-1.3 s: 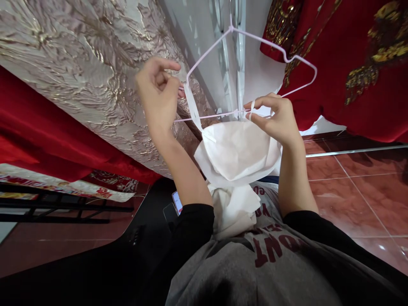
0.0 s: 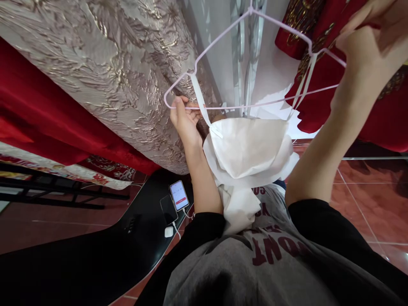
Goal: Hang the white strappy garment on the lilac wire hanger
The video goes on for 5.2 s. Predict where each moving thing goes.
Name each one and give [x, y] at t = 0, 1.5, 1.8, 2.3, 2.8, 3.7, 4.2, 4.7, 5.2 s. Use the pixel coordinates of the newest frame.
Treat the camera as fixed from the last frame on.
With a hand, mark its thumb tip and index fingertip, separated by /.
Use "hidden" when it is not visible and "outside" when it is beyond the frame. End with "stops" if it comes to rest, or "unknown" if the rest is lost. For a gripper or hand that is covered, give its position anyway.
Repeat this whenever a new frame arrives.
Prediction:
white strappy garment: [247, 163] [239, 161] [242, 161] [244, 162] [249, 162] [242, 163] [245, 161] [249, 159] [245, 163]
left hand: [171, 96]/[184, 102] [158, 100]/[155, 87] [191, 95]/[193, 90] [200, 94]/[200, 100] [202, 95]/[202, 100] [192, 79]/[188, 59] [167, 93]/[181, 105] [169, 97]/[183, 104] [169, 97]/[183, 104]
right hand: [334, 50]/[334, 46] [249, 108]/[245, 109] [310, 87]/[310, 80] [296, 74]/[289, 75] [351, 79]/[354, 66] [259, 106]/[259, 94] [286, 89]/[296, 72] [312, 65]/[318, 72] [277, 80]/[288, 69]

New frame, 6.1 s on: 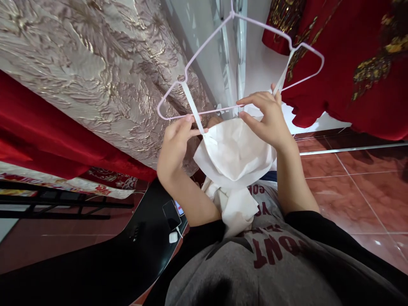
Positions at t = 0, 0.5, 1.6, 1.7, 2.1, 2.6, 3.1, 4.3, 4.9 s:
left hand: [196, 112]/[202, 120] [185, 104]/[188, 109] [148, 109]/[143, 103] [163, 104]/[168, 102] [184, 94]/[197, 100] [183, 93]/[195, 105] [187, 95]/[196, 106] [174, 76]/[174, 67] [156, 96]/[176, 109]
right hand: [240, 113]/[236, 109] [237, 116]/[236, 111] [240, 117]/[236, 109] [237, 118]/[233, 109] [280, 84]/[284, 73] [283, 90]/[278, 86] [352, 66]/[363, 36] [260, 100]/[265, 81] [305, 85]/[327, 68]

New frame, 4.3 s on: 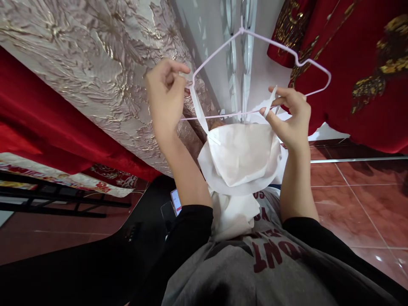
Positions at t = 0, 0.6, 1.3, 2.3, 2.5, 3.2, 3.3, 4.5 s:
lilac wire hanger: [245, 78] [237, 78] [238, 78] [242, 79] [242, 79] [242, 79] [242, 79] [236, 79]
left hand: [184, 83]/[185, 75] [166, 99]/[183, 112] [174, 101]/[188, 111] [187, 107]/[196, 108] [192, 105]/[196, 108] [147, 98]/[148, 79] [150, 106]/[145, 95] [192, 102]/[196, 114]
right hand: [263, 109]/[268, 92] [305, 97]/[325, 83] [252, 111]/[247, 109] [245, 115]/[245, 115] [245, 115]/[245, 115] [248, 116]/[246, 116] [247, 116]/[245, 116] [295, 62]/[287, 51]

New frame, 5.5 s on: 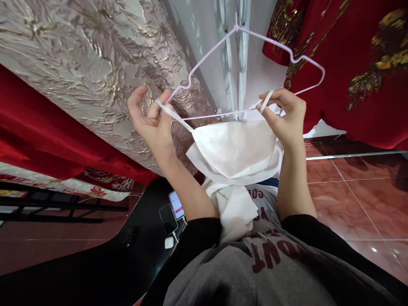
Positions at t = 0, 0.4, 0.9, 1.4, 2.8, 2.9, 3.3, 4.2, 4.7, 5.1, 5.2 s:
white strappy garment: [234, 165] [237, 166] [240, 165] [243, 164] [240, 164] [240, 162] [233, 167] [238, 166] [241, 162] [245, 164] [247, 165]
left hand: [174, 105]/[143, 92] [175, 76]/[168, 66] [159, 107]/[169, 107] [171, 107]/[173, 109] [186, 92]/[196, 89] [157, 91]/[172, 78] [172, 109]/[174, 105] [181, 106]/[187, 109] stops
right hand: [256, 108]/[256, 101] [251, 108]/[256, 110] [305, 88]/[306, 82] [283, 69]/[287, 76] [241, 118]/[237, 116] [241, 118]/[238, 116] [239, 120]/[236, 116] [274, 95]/[273, 94] [339, 73]/[349, 45] [375, 79]/[398, 55] [380, 81]/[392, 59]

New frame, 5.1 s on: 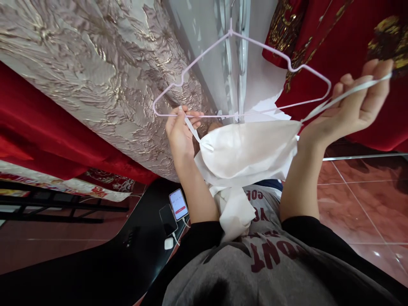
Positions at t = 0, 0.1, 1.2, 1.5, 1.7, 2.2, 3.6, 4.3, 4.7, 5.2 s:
white strappy garment: [244, 165] [246, 166] [238, 167] [237, 168] [242, 166] [241, 168] [233, 167] [237, 167] stops
left hand: [180, 106]/[185, 111] [181, 107]/[185, 110] [172, 89]/[182, 96] [164, 108]/[179, 117] [160, 110]/[176, 121] [160, 107]/[178, 123] [144, 108]/[148, 100] [171, 104]/[181, 115] [172, 106]/[179, 116] [174, 106]/[180, 117]
right hand: [371, 82]/[393, 59] [376, 84]/[387, 63] [257, 108]/[259, 111] [258, 105]/[260, 104] [311, 86]/[319, 82] [308, 66]/[316, 50] [238, 119]/[235, 118] [278, 92]/[278, 94] [286, 90]/[283, 93] [279, 80]/[275, 66]

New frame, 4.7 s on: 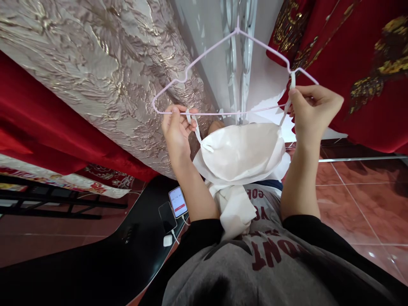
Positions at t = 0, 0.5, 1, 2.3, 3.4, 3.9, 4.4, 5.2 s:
left hand: [176, 103]/[183, 113] [178, 103]/[184, 114] [176, 103]/[185, 114] [158, 99]/[181, 109] [160, 99]/[184, 113] [194, 109]/[202, 115] unknown
right hand: [291, 90]/[288, 93] [285, 79]/[282, 65] [337, 83]/[326, 83] [253, 110]/[255, 113] [270, 93]/[265, 93] [242, 116]/[238, 119] [243, 118]/[241, 121] [288, 95]/[289, 91]

